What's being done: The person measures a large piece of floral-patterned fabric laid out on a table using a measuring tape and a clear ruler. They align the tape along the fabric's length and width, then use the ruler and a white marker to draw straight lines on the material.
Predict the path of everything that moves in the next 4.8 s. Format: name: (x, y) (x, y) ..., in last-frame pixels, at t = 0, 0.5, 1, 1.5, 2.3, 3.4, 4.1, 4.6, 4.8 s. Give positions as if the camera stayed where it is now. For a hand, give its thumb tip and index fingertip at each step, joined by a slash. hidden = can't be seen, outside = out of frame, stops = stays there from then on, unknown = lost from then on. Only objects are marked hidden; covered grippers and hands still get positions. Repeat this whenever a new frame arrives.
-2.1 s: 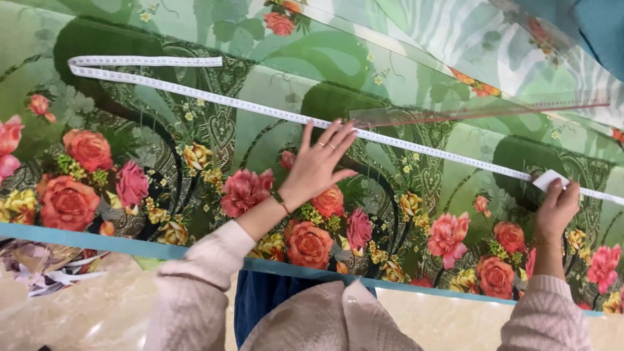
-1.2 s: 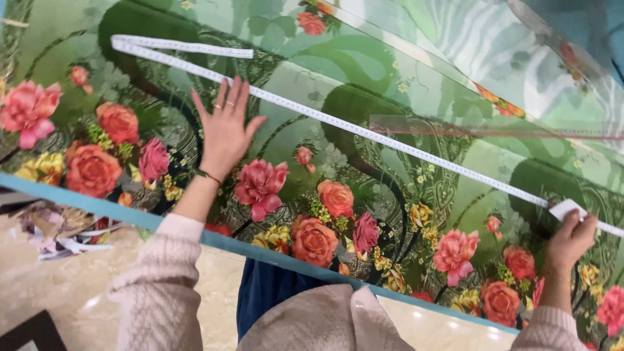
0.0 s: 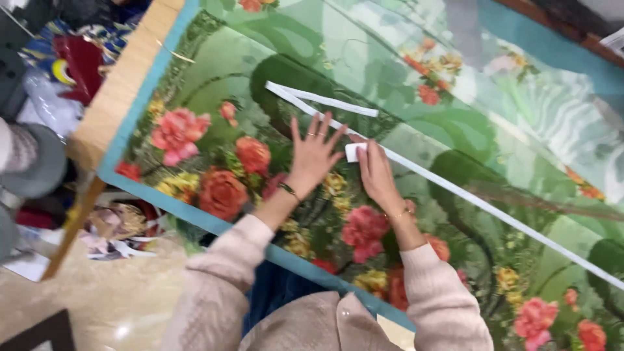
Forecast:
white measuring tape: (463, 194) (427, 179) (404, 175) (379, 159) (358, 151) stops
white tailor's chalk: (355, 152) (351, 147) (350, 148) (347, 148) (346, 147) (191, 39) (206, 37) (217, 35) (222, 35)
left hand: (346, 152)/(349, 125) (334, 147)/(332, 117) (287, 104)/(282, 93) (213, 54)/(205, 54) (173, 35)/(159, 10) (215, 79)/(200, 56) (218, 84)/(200, 56) (218, 82)/(197, 51) (217, 82)/(201, 55)
right hand: (357, 148)/(357, 147) (355, 146)/(358, 150) (356, 146)/(359, 146) (351, 145)/(352, 152) (351, 144)/(354, 152) (187, 36)/(188, 32) (174, 40)/(172, 37) (175, 20)/(178, 16) (218, 25)/(227, 31)

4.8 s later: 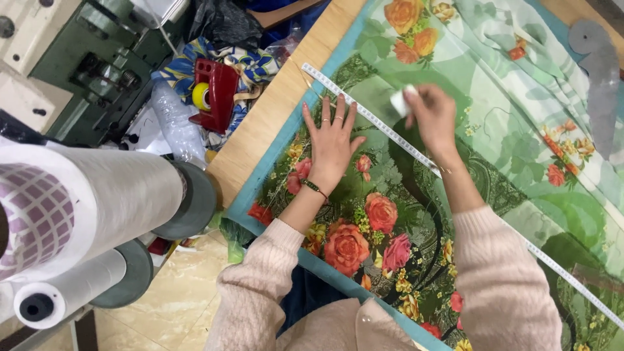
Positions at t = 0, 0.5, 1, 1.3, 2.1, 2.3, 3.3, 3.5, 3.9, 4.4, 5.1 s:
white measuring tape: (556, 267) (575, 270) (614, 293) outside (600, 237) (589, 222) (593, 134) (585, 120) stops
white tailor's chalk: (401, 101) (488, 217) (522, 243) (543, 265) outside outside outside outside outside outside outside
left hand: (366, 136)/(354, 106) (368, 134)/(363, 110) (413, 156)/(415, 142) (494, 161)/(498, 153) unknown
right hand: (403, 93)/(406, 98) (490, 212)/(497, 211) (523, 240)/(529, 239) (544, 266)/(549, 262) outside outside outside outside outside outside outside

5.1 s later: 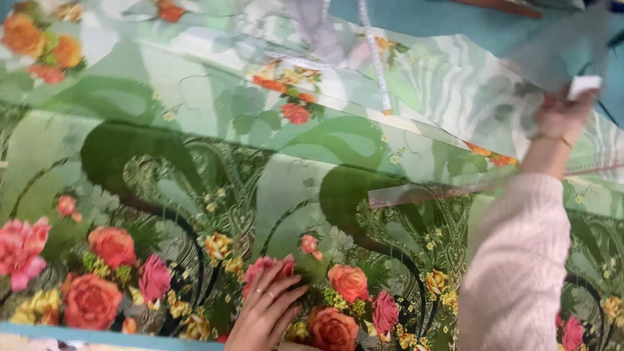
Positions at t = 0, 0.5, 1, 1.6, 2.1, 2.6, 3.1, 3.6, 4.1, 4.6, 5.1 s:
white tailor's chalk: (583, 87) (353, 120) (54, 230) (7, 267) (3, 270) (24, 256) (14, 264) (20, 266) stops
clear triangular set square: (567, 51) (186, 183) outside outside outside outside outside outside outside outside outside
left hand: (298, 307)/(309, 287) (179, 324)/(188, 290) outside outside outside outside outside (3, 347)/outside (2, 347)/outside (1, 347)/outside outside
right hand: (598, 83)/(583, 76) (356, 120)/(353, 115) (45, 221)/(60, 223) outside/(11, 258) outside/(10, 260) (7, 251)/(30, 247) outside/(21, 254) outside/(28, 256) stops

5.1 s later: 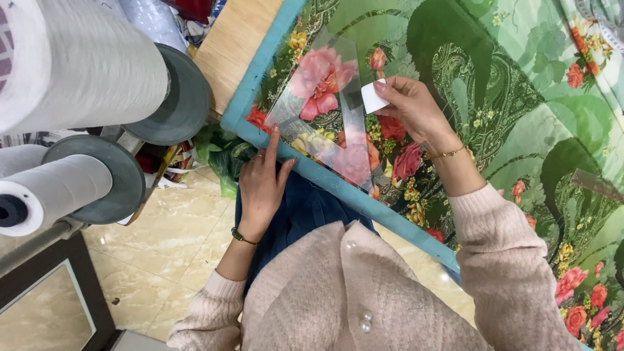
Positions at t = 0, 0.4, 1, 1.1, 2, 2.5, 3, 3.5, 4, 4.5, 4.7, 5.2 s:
white tailor's chalk: (373, 97) (373, 96) (373, 96) (373, 96) (374, 101) (377, 90) (294, 55) (262, 106) hidden hidden hidden (311, 21)
clear triangular set square: (326, 110) (326, 110) (325, 109) (325, 109) (325, 110) (326, 109) (328, 116) (334, 126) (330, 120) (330, 112) (330, 109) (330, 105)
left hand: (295, 159)/(275, 130) (296, 161)/(275, 132) (296, 161)/(276, 131) (296, 161)/(276, 131) (296, 160)/(276, 129) (301, 146)/(277, 127) (334, 121)/(304, 85) (337, 123)/(301, 96) (338, 129)/(301, 89) (341, 99)/(306, 74) (337, 91)/(307, 68) (334, 86)/(307, 47)
right hand: (374, 82)/(375, 90) (372, 82)/(374, 89) (374, 82)/(374, 89) (373, 83)/(373, 89) (374, 87)/(374, 93) (377, 78)/(378, 81) (301, 52)/(298, 50) (265, 100)/(273, 100) (285, 76)/(294, 79) (300, 55)/(298, 52) (306, 53)/(303, 52) (321, 8)/(335, 11)

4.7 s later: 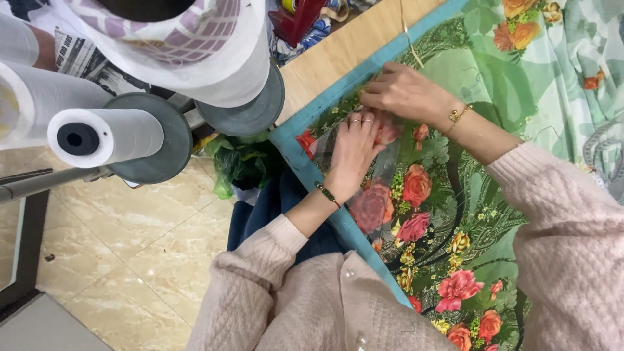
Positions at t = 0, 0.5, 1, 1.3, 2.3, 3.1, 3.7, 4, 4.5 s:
white tailor's chalk: hidden (390, 84) (357, 109) (335, 124) (417, 168) (582, 204) outside outside outside
clear triangular set square: (365, 156) (366, 153) (366, 154) (367, 154) (371, 166) (548, 180) (617, 193) (612, 210) (612, 210)
left hand: (385, 145)/(368, 117) (384, 140)/(376, 102) (384, 156)/(367, 120) (382, 157)/(370, 132) (370, 165)/(369, 135) (370, 234)/(379, 220) (378, 270)/(380, 257) (387, 274)/(391, 262) (410, 291)/(417, 280)
right hand: (374, 106)/(372, 104) (402, 78)/(413, 85) (379, 104)/(377, 99) (346, 121)/(344, 123) (420, 167)/(410, 169) (586, 206)/(573, 197) outside outside outside

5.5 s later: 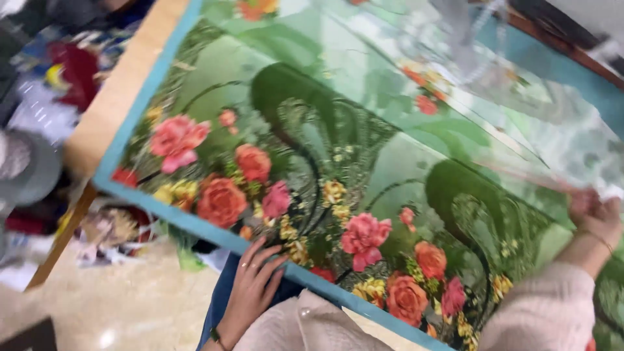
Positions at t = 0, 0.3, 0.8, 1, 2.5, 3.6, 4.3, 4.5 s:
white tailor's chalk: (608, 193) (560, 175) (421, 123) (243, 123) (93, 192) (110, 200) (145, 209) (148, 210)
long clear ruler with red edge: (575, 188) (531, 175) (437, 148) (377, 113) (219, 110) (216, 120) stops
left hand: (282, 270)/(288, 257) (261, 267)/(263, 241) (153, 228)/(164, 202) (150, 213)/(141, 185) (103, 195)/(103, 195) (89, 187)/(86, 184) (92, 193)/(96, 195) (90, 194)/(95, 195)

